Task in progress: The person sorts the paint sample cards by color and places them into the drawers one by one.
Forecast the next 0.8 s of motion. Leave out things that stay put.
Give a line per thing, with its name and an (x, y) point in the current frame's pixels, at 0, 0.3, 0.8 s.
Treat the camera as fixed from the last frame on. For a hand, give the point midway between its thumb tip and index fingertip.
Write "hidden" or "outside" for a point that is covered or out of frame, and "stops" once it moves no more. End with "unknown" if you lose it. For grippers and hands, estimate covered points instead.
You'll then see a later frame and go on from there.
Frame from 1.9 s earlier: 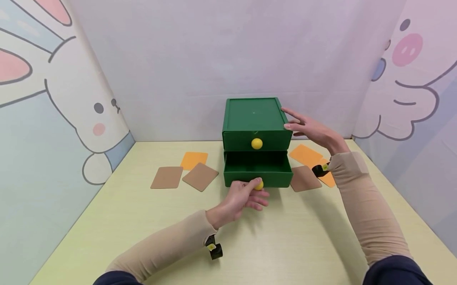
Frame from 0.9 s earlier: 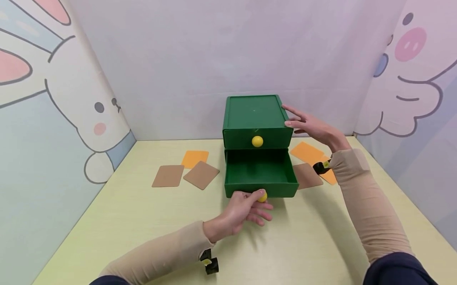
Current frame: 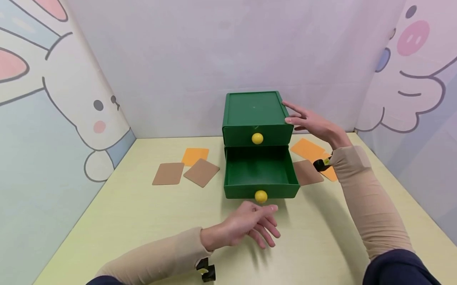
left hand: (279, 219) (268, 202) (194, 162)

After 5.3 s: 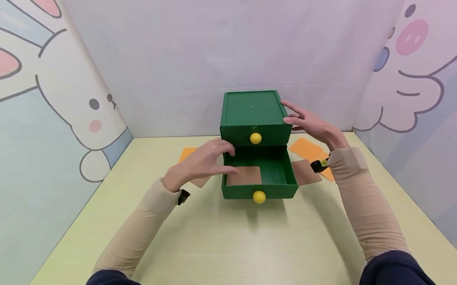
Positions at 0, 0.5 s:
left hand: (234, 168) (197, 176)

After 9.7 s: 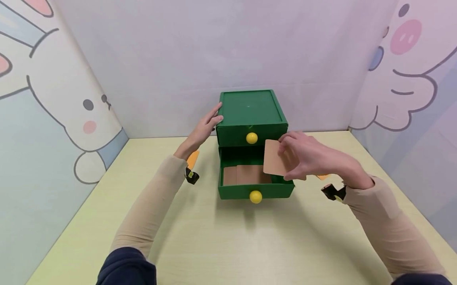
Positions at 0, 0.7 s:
brown paint sample card: (280, 159) (266, 163)
right hand: (285, 168) (270, 172)

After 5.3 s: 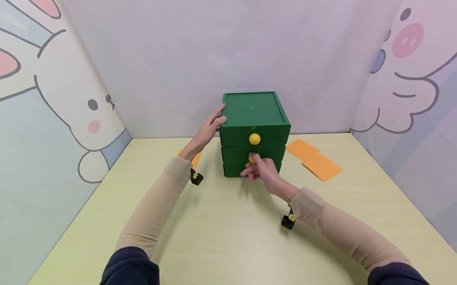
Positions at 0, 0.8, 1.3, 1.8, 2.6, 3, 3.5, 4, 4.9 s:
green drawer with yellow knob: (248, 169) (252, 169) (252, 170) (252, 174) (254, 185) (255, 189) (256, 192) stops
right hand: (248, 162) (250, 178) (248, 178) (247, 185) (251, 203) (252, 211) (252, 218) (253, 220) (294, 157)

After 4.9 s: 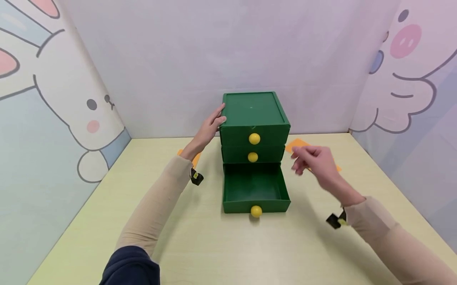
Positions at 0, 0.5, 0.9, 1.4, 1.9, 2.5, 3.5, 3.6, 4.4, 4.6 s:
orange paint sample card: (322, 167) (322, 167) (320, 166) (316, 162) (308, 167) (278, 177) (264, 189) stops
right hand: (293, 157) (317, 161) (321, 167) (318, 163) (309, 172) (280, 184) (268, 184) (276, 180) (306, 151) (305, 153)

